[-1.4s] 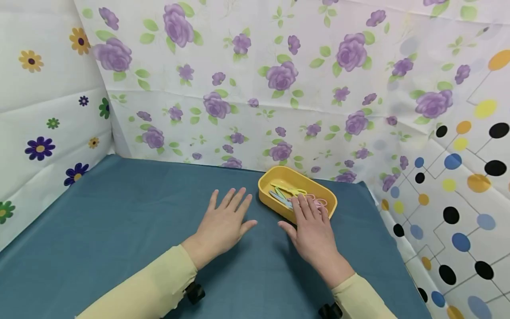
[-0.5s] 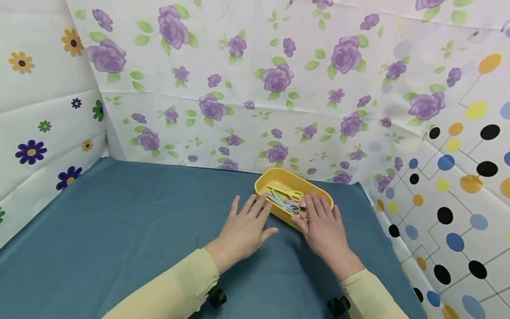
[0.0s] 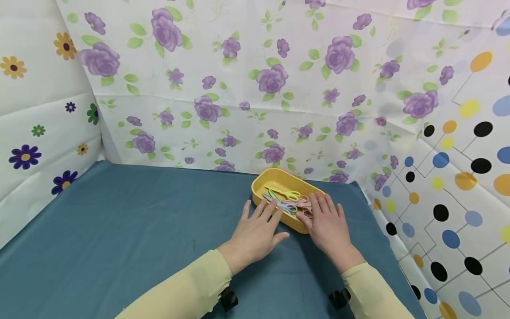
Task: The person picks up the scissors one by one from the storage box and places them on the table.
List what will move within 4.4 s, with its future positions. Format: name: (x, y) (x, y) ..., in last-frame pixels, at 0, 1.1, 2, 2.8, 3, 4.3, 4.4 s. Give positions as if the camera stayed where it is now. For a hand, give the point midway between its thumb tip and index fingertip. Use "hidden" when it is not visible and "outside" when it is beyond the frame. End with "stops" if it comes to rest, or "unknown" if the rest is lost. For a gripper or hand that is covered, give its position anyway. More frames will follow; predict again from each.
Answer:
yellow plastic storage box: (289, 198) (289, 198) (289, 198) (288, 201) (288, 202) (282, 206) (281, 206)
right hand: (301, 204) (310, 195) (308, 197) (309, 203) (309, 204) (303, 216) (302, 217)

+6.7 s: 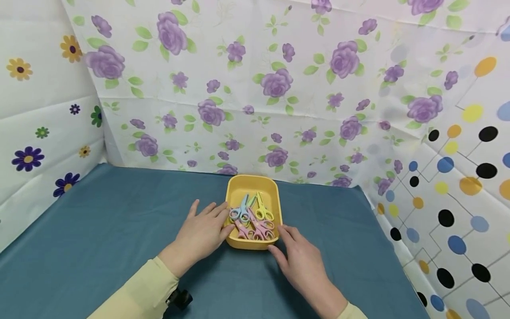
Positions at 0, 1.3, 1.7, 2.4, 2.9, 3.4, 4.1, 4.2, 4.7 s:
light blue scissors: (241, 210) (241, 210) (241, 210) (241, 210) (241, 210) (255, 206) (254, 207) (255, 207) (264, 211)
left hand: (230, 217) (230, 216) (242, 215) (247, 212) (245, 213) (243, 216) stops

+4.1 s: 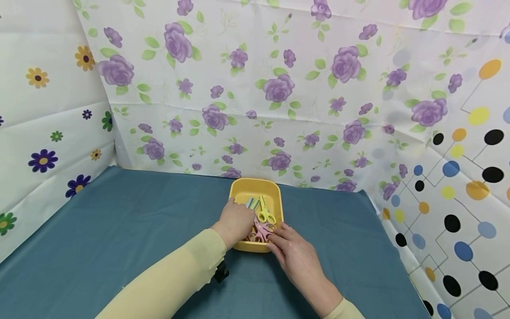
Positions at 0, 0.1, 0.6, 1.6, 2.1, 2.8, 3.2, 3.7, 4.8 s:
light blue scissors: (247, 205) (247, 205) (254, 207) (252, 204) (243, 199) (221, 199) (208, 200) (193, 202) (185, 204)
left hand: (246, 219) (247, 219) (247, 221) (244, 215) (238, 212) (220, 211) (208, 211) (194, 213) (187, 214)

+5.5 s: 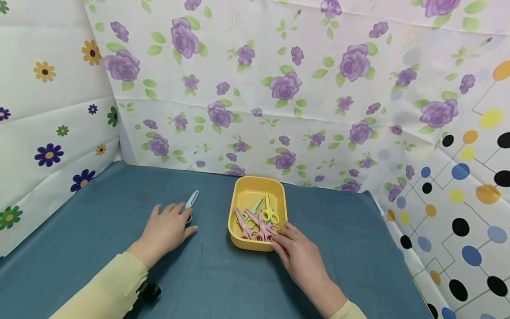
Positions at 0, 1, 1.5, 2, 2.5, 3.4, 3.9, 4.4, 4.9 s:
light blue scissors: (190, 204) (185, 205) (177, 203) (164, 200) (152, 196) (137, 192) stops
left hand: (193, 218) (192, 222) (185, 218) (173, 215) (162, 211) (147, 205) (147, 205) (147, 203) (163, 197)

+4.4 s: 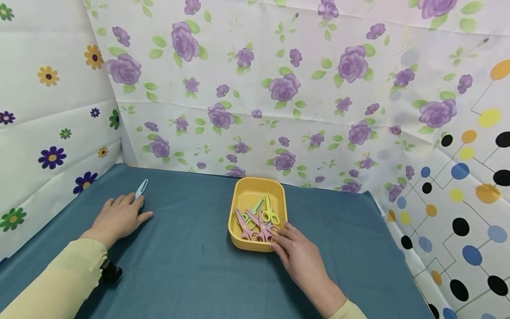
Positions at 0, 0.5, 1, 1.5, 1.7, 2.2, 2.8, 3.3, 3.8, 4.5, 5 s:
left hand: (148, 204) (164, 199) (181, 197) (202, 202) (206, 203) (221, 208) (248, 214) (266, 216) (267, 219) (264, 219) (259, 219)

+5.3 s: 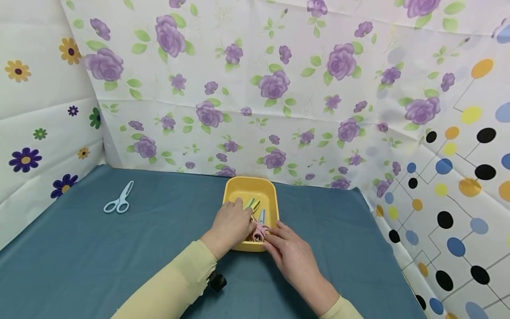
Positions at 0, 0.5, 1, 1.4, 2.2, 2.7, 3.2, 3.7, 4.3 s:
yellow scissors: (253, 209) (255, 209) (255, 209) (255, 208) (253, 203) (247, 199) (237, 196) (225, 197) (208, 200)
left hand: (249, 217) (249, 218) (248, 220) (249, 220) (247, 214) (242, 212) (232, 211) (222, 211) (208, 213)

